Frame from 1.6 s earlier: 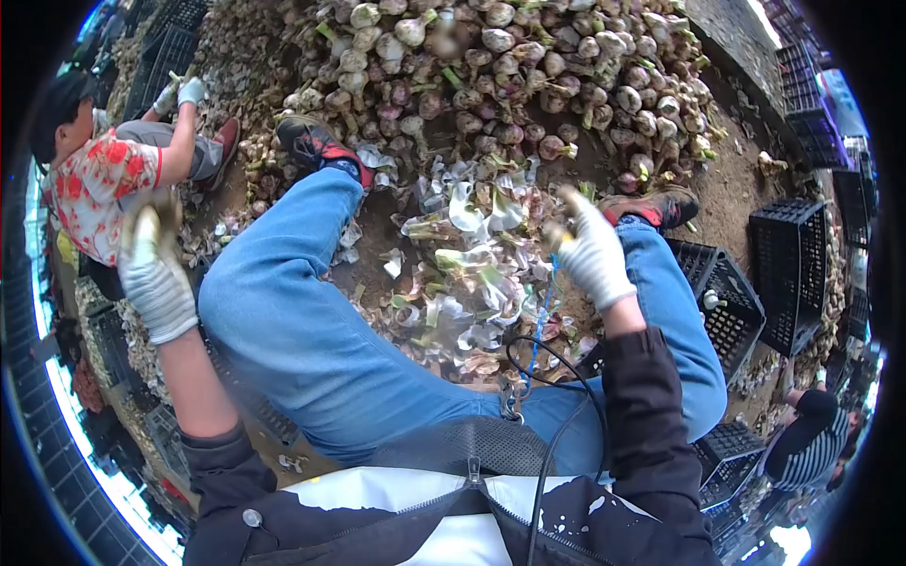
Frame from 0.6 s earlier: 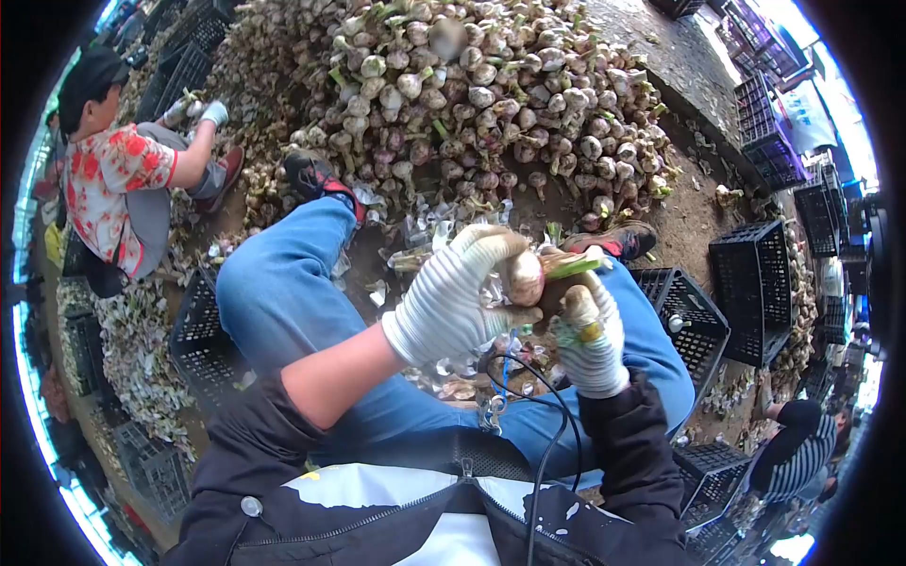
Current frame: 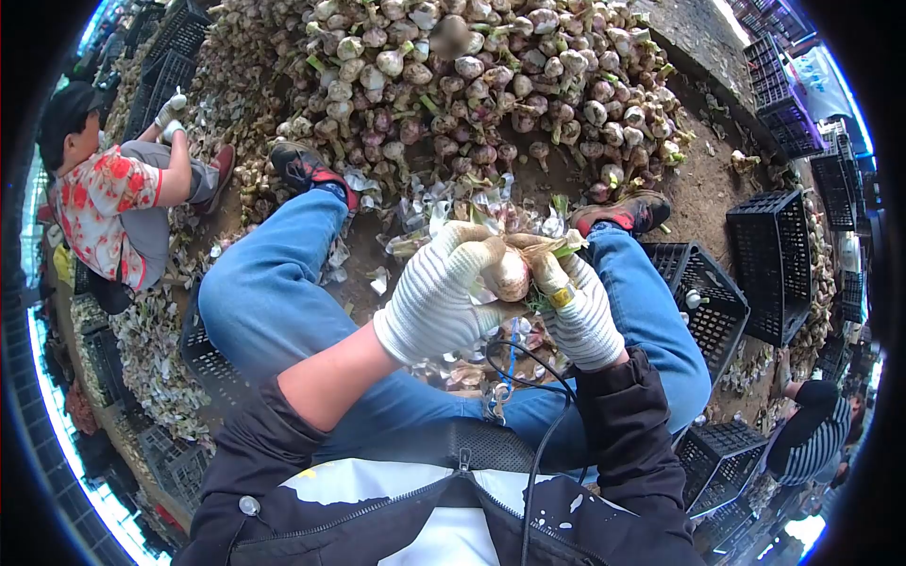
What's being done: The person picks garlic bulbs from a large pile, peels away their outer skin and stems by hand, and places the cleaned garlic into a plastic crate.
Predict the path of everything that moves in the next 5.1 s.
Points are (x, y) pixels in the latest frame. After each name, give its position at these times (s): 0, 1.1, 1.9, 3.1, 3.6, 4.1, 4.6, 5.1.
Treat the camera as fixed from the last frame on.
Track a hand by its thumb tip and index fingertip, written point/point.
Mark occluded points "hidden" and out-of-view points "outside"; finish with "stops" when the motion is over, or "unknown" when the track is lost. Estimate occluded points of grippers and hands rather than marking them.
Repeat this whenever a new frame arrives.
garlic bulb with green stem: (507, 273) (498, 267) (491, 259) (429, 245) (392, 204) (469, 250) (193, 285) hidden
left hand: (516, 309)/(503, 249) (517, 316)/(493, 242) (515, 295)/(493, 224) (394, 216)/(458, 180) (358, 186)/(404, 151) (442, 223)/(469, 199) (166, 294)/(173, 252) (133, 260)/(131, 229)
right hand: (539, 255)/(514, 240) (546, 266)/(521, 252) (520, 268)/(521, 243) (547, 267)/(542, 251) (517, 301)/(516, 260) (530, 295)/(503, 300) (507, 290)/(507, 281) (498, 187)/(503, 170)

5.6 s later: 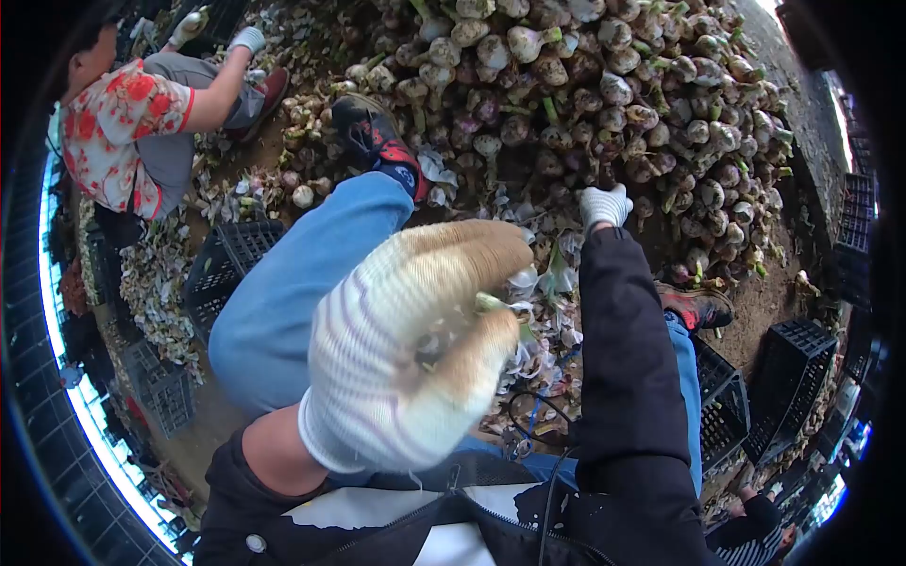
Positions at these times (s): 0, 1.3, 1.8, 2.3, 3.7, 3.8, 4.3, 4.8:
purple-tinged garlic bulb: hidden (584, 440) (594, 435) (596, 422) (547, 461) (535, 451) (502, 350) (556, 400)
left hand: (486, 323)/(503, 249) (579, 474)/(619, 417) (606, 463)/(619, 376) (605, 449)/(614, 371) (563, 433)/(613, 419) (533, 405)/(617, 401) (474, 304)/(561, 294) (555, 360)/(605, 356)
right hand: (587, 189)/(613, 188) (621, 438)/(606, 422) (624, 446)/(614, 410) (611, 445)/(618, 427) (636, 427)/(634, 420) (606, 439)/(602, 435) (627, 477)/(638, 452) (598, 525)/(574, 513)

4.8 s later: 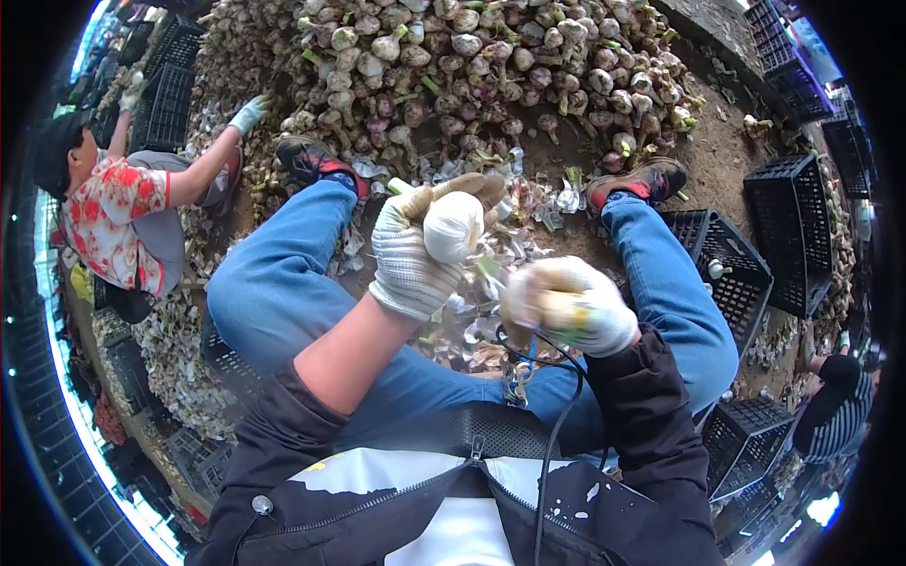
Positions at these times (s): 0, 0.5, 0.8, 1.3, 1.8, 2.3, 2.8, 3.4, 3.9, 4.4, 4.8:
purple-tinged garlic bulb: (453, 226) (168, 295) hidden hidden hidden hidden hidden hidden hidden hidden hidden
garlic bulb with long thick stem: hidden hidden hidden hidden (483, 193) (508, 235) (523, 238) (509, 256) (499, 260) (503, 250) (485, 246)
left hand: (418, 182)/(475, 177) (146, 308)/(136, 271) (253, 363)/(260, 361) (214, 169)/(238, 125) (461, 255)/(425, 159) (542, 294)/(500, 198) (544, 287)/(506, 209) (475, 218)/(537, 239) (473, 203)/(531, 217) (482, 258)/(505, 199) (493, 226)/(497, 204)
right hand: (537, 306)/(512, 312) (502, 274)/(510, 269) (524, 199)/(517, 183) (453, 149)/(481, 136) (487, 150)/(477, 139) (617, 222)/(667, 180) (566, 217)/(535, 207) (557, 249)/(546, 232) (533, 257)/(525, 229) (549, 254)/(546, 239) (553, 245)/(548, 228)

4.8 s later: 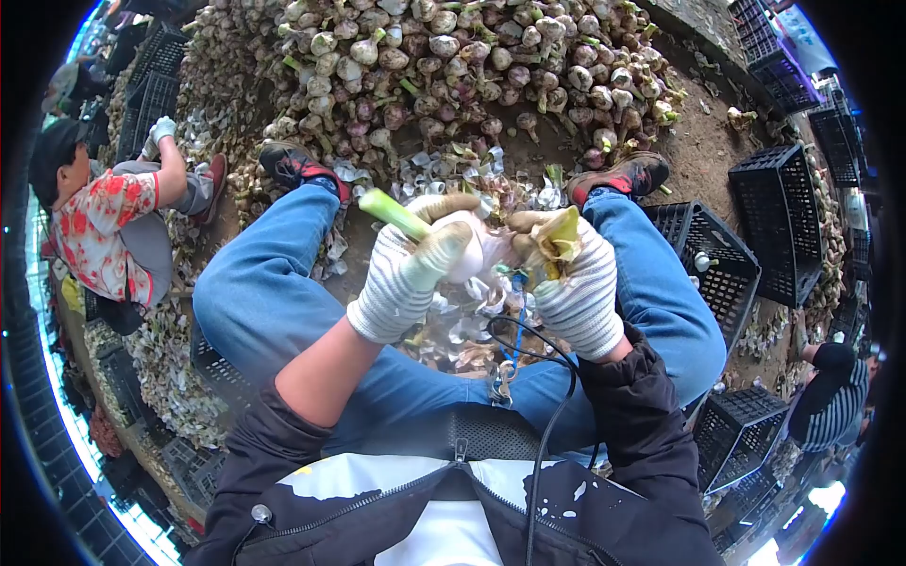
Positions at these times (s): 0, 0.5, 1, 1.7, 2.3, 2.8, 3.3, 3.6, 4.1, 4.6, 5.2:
garlic bulb with long thick stem: (456, 245) (366, 211) (364, 209) (429, 247) hidden hidden hidden hidden hidden hidden hidden
small garlic bulb with green stem: (491, 126) (491, 126) (491, 126) (491, 126) (491, 126) (482, 167) (468, 228) (504, 253) (499, 244) (494, 243) (488, 241)
left hand: (462, 224)/(468, 203) (336, 178)/(395, 150) (333, 186)/(379, 156) (405, 212)/(455, 195) (230, 356)/(232, 351) (398, 183)/(401, 157) (495, 236)/(480, 187) (533, 293)/(520, 210) (478, 240)/(484, 188) (485, 251)/(485, 185) (474, 251)/(477, 196)
right hand: (525, 241)/(520, 225) (510, 293)/(501, 287) (551, 253)/(529, 226) (503, 266)/(513, 248) (506, 220)/(499, 197) (476, 129)/(503, 122) (488, 230)/(471, 207) (527, 300)/(521, 231) (503, 208)/(488, 210) (516, 224)/(497, 215) (517, 235)/(508, 223)

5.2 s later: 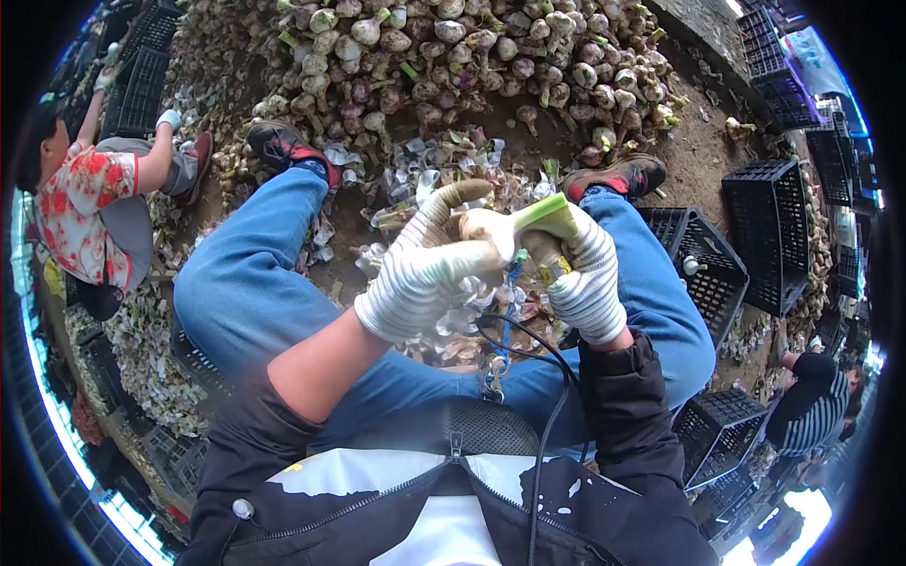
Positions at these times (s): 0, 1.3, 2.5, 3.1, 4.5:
small garlic bulb with green stem: (486, 235) (443, 246) (725, 284) hidden hidden
small garlic bulb with thin stem: (527, 115) (527, 115) (527, 115) (527, 115) (487, 232)
left hand: (488, 252)/(490, 192) (436, 193)/(483, 199) (465, 243)/(442, 172) (443, 212)/(443, 186) (500, 267)/(484, 189)
right hand: (529, 236)/(520, 223) (530, 243)/(529, 234) (710, 300)/(733, 258) (526, 122)/(542, 98) (520, 206)/(485, 207)

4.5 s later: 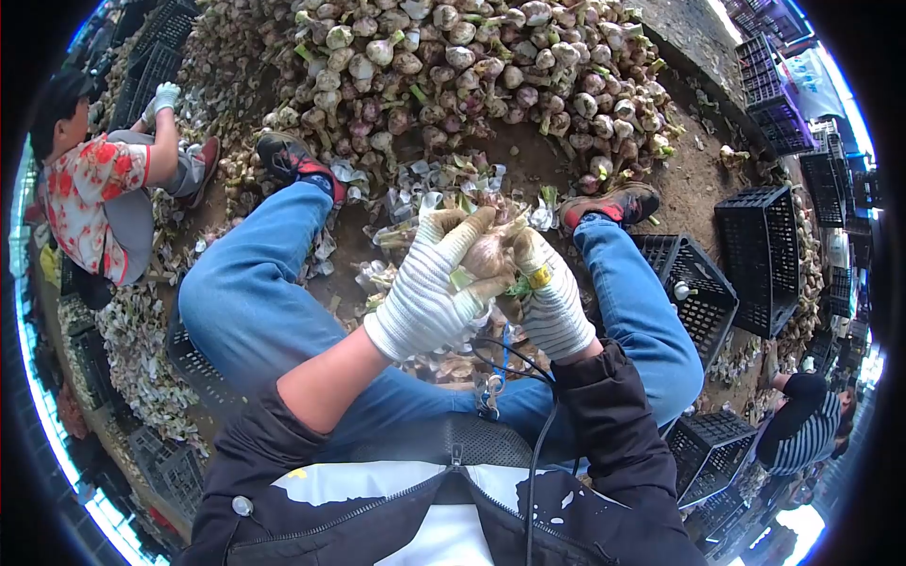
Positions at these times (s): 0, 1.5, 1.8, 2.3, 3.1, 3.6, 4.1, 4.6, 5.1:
small garlic bulb with thin stem: (487, 255) (483, 257) (478, 251) (482, 282) (472, 264) (481, 280) (481, 278) (478, 284) (472, 290)
left hand: (501, 287)/(491, 214) (465, 240)/(485, 218) (492, 256)/(486, 216) (510, 303)/(503, 226) (483, 262)/(489, 233) (491, 261)/(507, 252) (476, 251)/(498, 247) (482, 254)/(508, 251) (487, 271)/(494, 244)
right hand: (523, 231)/(490, 230) (519, 265)/(509, 243) (504, 262)/(501, 239) (522, 264)/(520, 237) (524, 267)/(528, 234) (512, 271)/(488, 286) (521, 268)/(501, 289) (509, 266)/(481, 271) (496, 283)/(491, 284)

